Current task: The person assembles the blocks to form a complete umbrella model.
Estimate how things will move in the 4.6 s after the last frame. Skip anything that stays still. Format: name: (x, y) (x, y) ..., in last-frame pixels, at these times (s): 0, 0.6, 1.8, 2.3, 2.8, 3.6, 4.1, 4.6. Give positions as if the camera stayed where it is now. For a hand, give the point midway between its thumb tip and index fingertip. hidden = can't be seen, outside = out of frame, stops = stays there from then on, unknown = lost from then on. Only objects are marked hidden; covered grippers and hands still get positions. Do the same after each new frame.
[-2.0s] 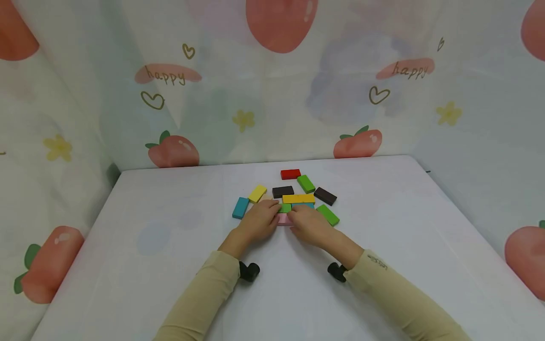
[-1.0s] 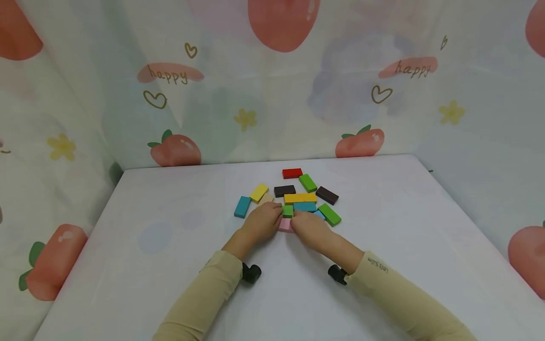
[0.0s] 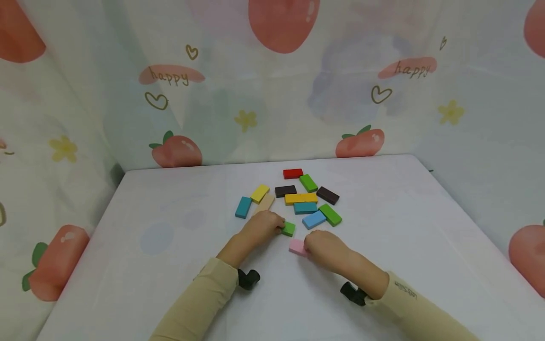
pink block: (299, 247) (303, 253) (306, 256) (299, 257) (298, 254) stops
left hand: (293, 229) (297, 231) (301, 224) stops

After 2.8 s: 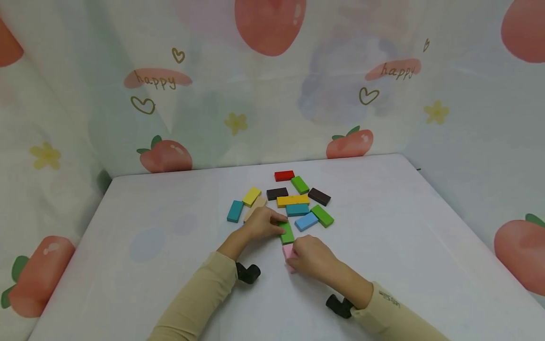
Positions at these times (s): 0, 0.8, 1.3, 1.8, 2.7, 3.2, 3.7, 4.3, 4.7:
light blue rectangular block: (306, 222) (306, 222) (306, 222) (306, 222) (304, 223) (304, 223) (306, 227) (308, 236) (309, 242)
left hand: (297, 225) (297, 226) (297, 226) (297, 225) (300, 248) (300, 253) stops
right hand: (301, 261) (300, 258) (300, 258) (299, 254) (315, 226) (313, 225) (315, 231) (318, 240) (319, 249)

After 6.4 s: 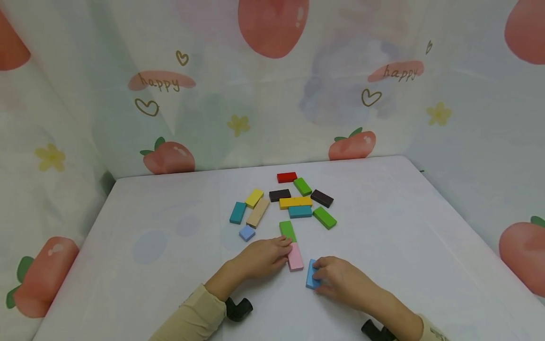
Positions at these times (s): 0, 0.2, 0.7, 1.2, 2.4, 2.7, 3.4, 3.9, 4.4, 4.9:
light blue rectangular block: (313, 274) (313, 275) (309, 282) (305, 287) (300, 284) stops
right hand: (324, 285) (323, 287) (321, 294) (317, 297) (313, 293) (313, 293) (313, 291) (306, 281) (306, 231) (302, 206)

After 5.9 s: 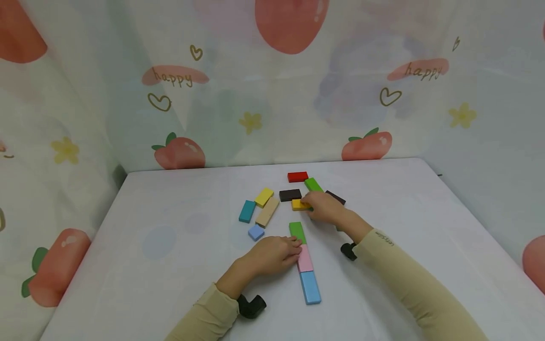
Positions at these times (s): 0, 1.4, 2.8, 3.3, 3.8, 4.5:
long orange-yellow block: (307, 204) (311, 212) (308, 215) (308, 216) (308, 215) (298, 217)
right hand: (313, 207) (319, 214) (315, 218) (315, 218) (314, 218) (307, 225)

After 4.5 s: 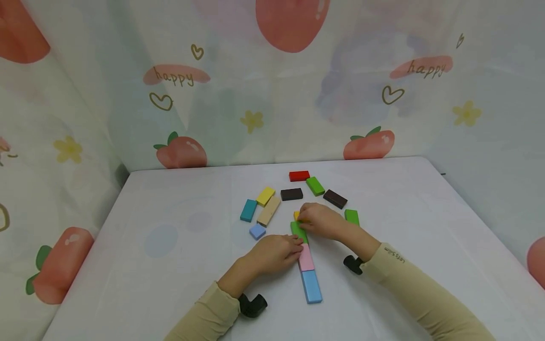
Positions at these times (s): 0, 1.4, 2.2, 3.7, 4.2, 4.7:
long natural wood block: (269, 211) (275, 211) (280, 216) stops
left hand: (314, 251) (284, 217) (288, 220) (290, 222) (291, 222) (302, 222)

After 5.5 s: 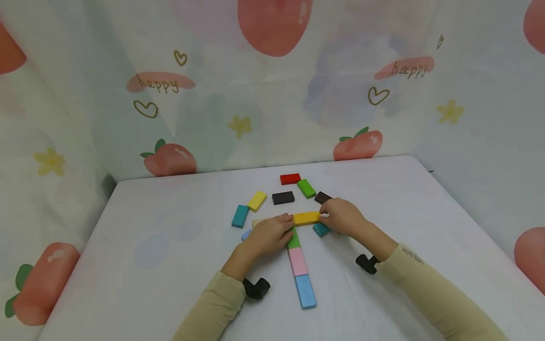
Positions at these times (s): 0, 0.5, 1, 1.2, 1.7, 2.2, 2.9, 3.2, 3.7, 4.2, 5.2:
teal block: (322, 228) (322, 226) (325, 226) (329, 225) (330, 221) (328, 217) (325, 212) (323, 211) stops
right hand: (327, 218) (330, 230) (333, 232) (336, 231) (338, 228) (336, 223) unknown

